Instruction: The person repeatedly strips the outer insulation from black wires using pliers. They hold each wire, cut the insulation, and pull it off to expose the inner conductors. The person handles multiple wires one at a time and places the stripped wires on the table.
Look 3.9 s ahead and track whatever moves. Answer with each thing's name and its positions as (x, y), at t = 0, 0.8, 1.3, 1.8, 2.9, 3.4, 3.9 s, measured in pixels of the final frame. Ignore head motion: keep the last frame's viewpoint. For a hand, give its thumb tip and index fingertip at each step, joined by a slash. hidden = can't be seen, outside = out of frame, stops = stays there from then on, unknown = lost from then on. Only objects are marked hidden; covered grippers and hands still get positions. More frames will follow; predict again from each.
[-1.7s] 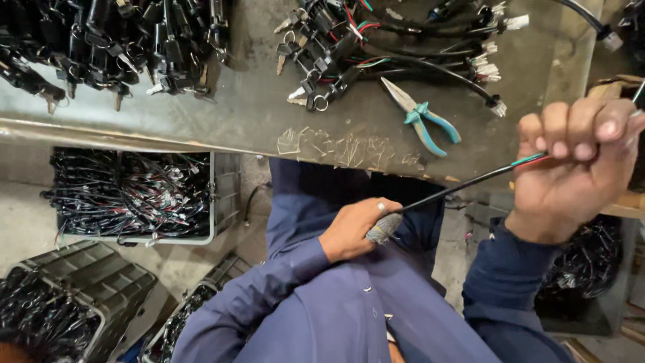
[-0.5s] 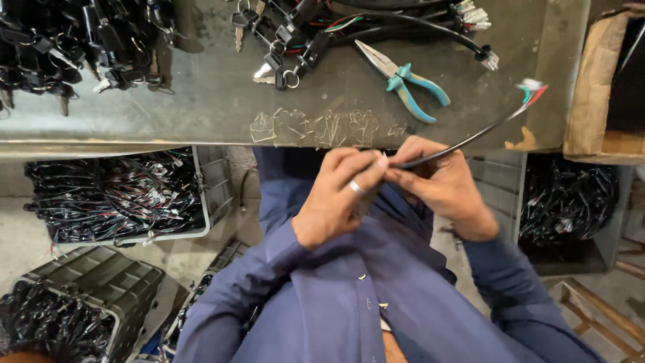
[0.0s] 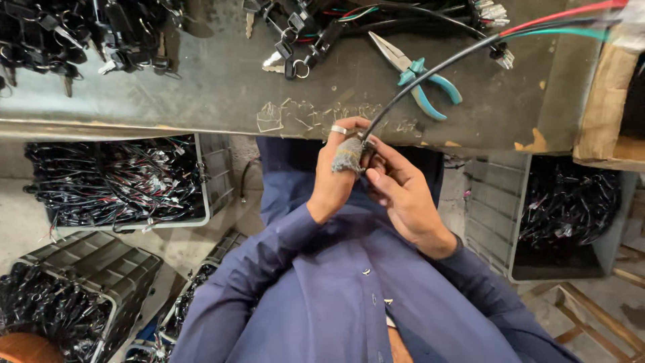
teal-handled needle-nose pliers: (414, 74) (414, 74) (398, 181) (401, 193) (386, 174) (378, 175) (367, 185)
black ignition switch with cable: (423, 77) (428, 96) (426, 117) (425, 143) (366, 106) (370, 100) (371, 104)
left hand: (366, 152)/(365, 127) (374, 158)/(371, 141) (362, 151)/(370, 142) (374, 181)/(379, 157) (350, 183)/(349, 166) (342, 177)/(337, 162) (321, 185)/(321, 154)
right hand: (380, 177)/(376, 146) (387, 133)/(411, 103) (399, 204)/(395, 166) (400, 206)/(394, 167) (403, 188)/(389, 161) (388, 187)/(380, 167) (368, 201)/(367, 177)

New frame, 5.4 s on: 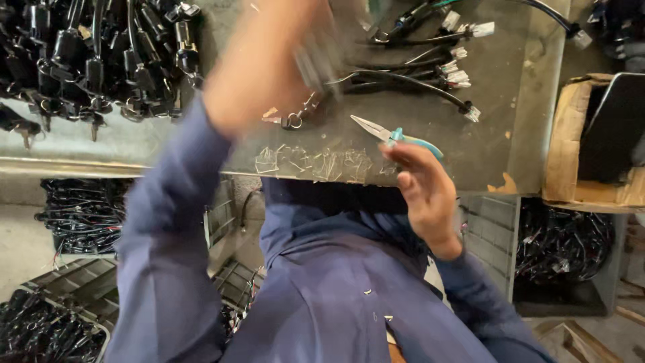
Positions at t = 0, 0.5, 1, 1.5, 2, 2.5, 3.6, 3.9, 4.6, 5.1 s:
teal-handled needle-nose pliers: (396, 138) (395, 134) (395, 134) (395, 134) (395, 134) (395, 134) (395, 134) (395, 134) (431, 194) (397, 217)
black ignition switch with cable: (338, 45) (387, 161) (417, 215) (429, 193) (437, 154) (451, 169) (405, 152) (440, 166) (393, 134) (427, 197)
left hand: (307, 65)/(315, 21) (364, 212)/(379, 193) (378, 225)/(391, 211) (376, 225)/(382, 211) (367, 214)/(372, 178) (368, 209)/(366, 183) (369, 202)/(370, 176) (397, 220)/(398, 192) (349, 181)/(352, 175) (362, 228)/(376, 202)
right hand: (397, 170)/(395, 139) (460, 175)/(426, 175) (554, 176)/(502, 191) (607, 129)/(558, 144) (398, 199)/(393, 185) (381, 203)/(386, 196) (379, 224)/(378, 196) (390, 216)/(390, 204) (400, 217)/(411, 197) (400, 219)/(395, 200)

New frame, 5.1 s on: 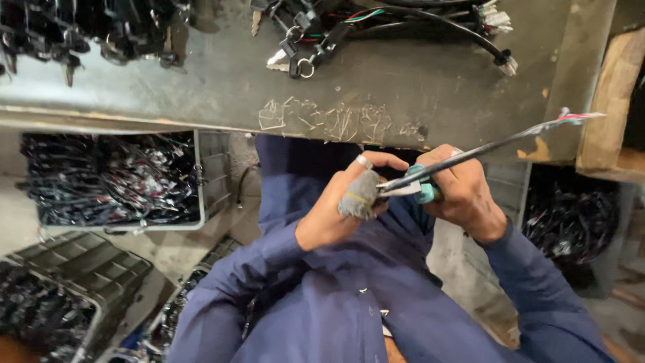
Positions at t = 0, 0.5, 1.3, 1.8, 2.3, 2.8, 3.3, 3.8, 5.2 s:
teal-handled needle-nose pliers: (420, 185) (401, 170) (392, 182) (382, 190) (395, 196) (422, 99) (406, 79) stops
black ignition switch with cable: (459, 159) (397, 95) (392, 110) (397, 112) (420, 145) hidden hidden hidden hidden
black ignition switch with cable: outside outside outside outside outside outside outside (448, 165) (468, 145)
left hand: (385, 194)/(401, 167) (362, 175)/(363, 145) (348, 186)/(345, 165) (343, 190)/(344, 159) (366, 203)/(370, 171) (196, 77)/outside outside (425, 195)/(432, 177) (396, 180)/(400, 183)
right hand: (422, 187)/(418, 167) (412, 191)/(400, 154) (398, 192)/(393, 174) (381, 208)/(383, 185) (380, 193)/(377, 180) (425, 143)/(441, 102) (456, 125)/(460, 101) outside/(567, 105) (458, 169)/(450, 155)

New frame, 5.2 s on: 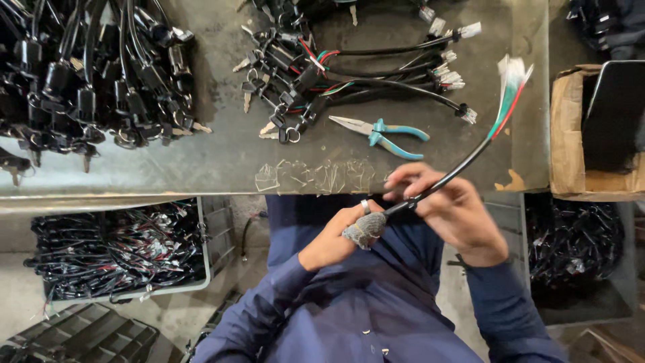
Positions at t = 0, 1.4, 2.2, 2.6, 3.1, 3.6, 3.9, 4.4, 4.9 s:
teal-handled needle-nose pliers: (377, 133) (377, 133) (377, 133) (377, 133) (377, 133) (387, 224) (393, 226) (382, 221) (378, 225)
black ignition switch with cable: (443, 182) (427, 192) (397, 166) (419, 195) (375, 147) (400, 173) (412, 202) (369, 163) (371, 166)
left hand: (376, 221)/(381, 223) (358, 255)/(379, 213) (355, 213)/(358, 193) (382, 234)/(378, 212) (347, 188)/(344, 181) (339, 195)/(360, 192) (361, 231)/(363, 208) (345, 230)/(346, 211) (338, 232)/(336, 213)
right hand: (425, 210)/(417, 197) (384, 223)/(387, 216) (365, 240)/(360, 210) (381, 234)/(375, 218) (374, 165)/(387, 132) (387, 245)/(381, 210) (395, 228)/(386, 208) (399, 236)/(384, 210) (384, 235)/(377, 219)

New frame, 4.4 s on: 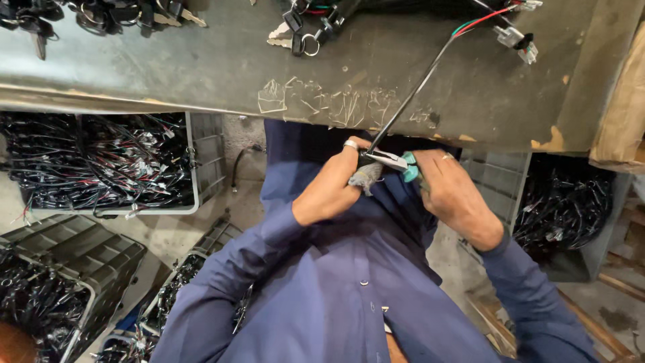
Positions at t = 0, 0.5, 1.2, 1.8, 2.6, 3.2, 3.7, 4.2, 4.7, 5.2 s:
teal-handled needle-nose pliers: (408, 166) (401, 171) (398, 177) (446, 176) (496, 24) stops
black ignition switch with cable: (412, 95) (412, 99) (436, 104) (197, 117) hidden hidden hidden hidden hidden hidden
black ignition switch with cable: hidden hidden hidden hidden (435, 2) (515, 158) (502, 98) (509, 150) (508, 129) (438, 101)
left hand: (367, 171)/(372, 149) (358, 173)/(359, 151) (356, 174)/(361, 141) (212, 112)/(223, 91) (366, 61)/(389, 24) (431, 192)/(438, 175) (402, 170)/(408, 153) (401, 178)/(410, 144) (410, 177)/(416, 146) (387, 157)/(390, 127)
right hand: (422, 185)/(412, 155) (403, 183)/(400, 164) (396, 193)/(401, 171) (430, 172)/(434, 153) (472, 79)/(462, 49) outside/(641, 102) (433, 148)/(429, 141) (413, 161)/(423, 154) (422, 150)/(423, 151) (387, 183)/(388, 151)

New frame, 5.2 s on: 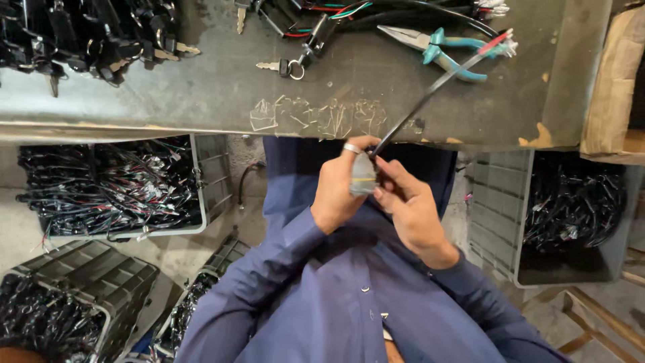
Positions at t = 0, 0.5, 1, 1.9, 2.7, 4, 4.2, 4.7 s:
teal-handled needle-nose pliers: (434, 46) (434, 46) (461, 108) (401, 180) (394, 177) (413, 188) (447, 140) (438, 122)
black ignition switch with cable: (415, 110) (477, 131) (417, 89) (396, 118) (393, 106) (298, 65) outside hidden
left hand: (372, 168)/(372, 139) (397, 181)/(396, 156) (370, 147)/(373, 111) (363, 181)/(371, 151) (357, 181)/(354, 163) (282, 169)/(279, 128) (122, 49)/(76, 1) (289, 6)/outside
right hand: (375, 192)/(373, 161) (387, 193)/(385, 174) (440, 127)/(462, 113) (412, 192)/(403, 160) (401, 189)/(398, 170) (395, 186)/(399, 169) (422, 151)/(436, 126) (429, 132)/(434, 96)

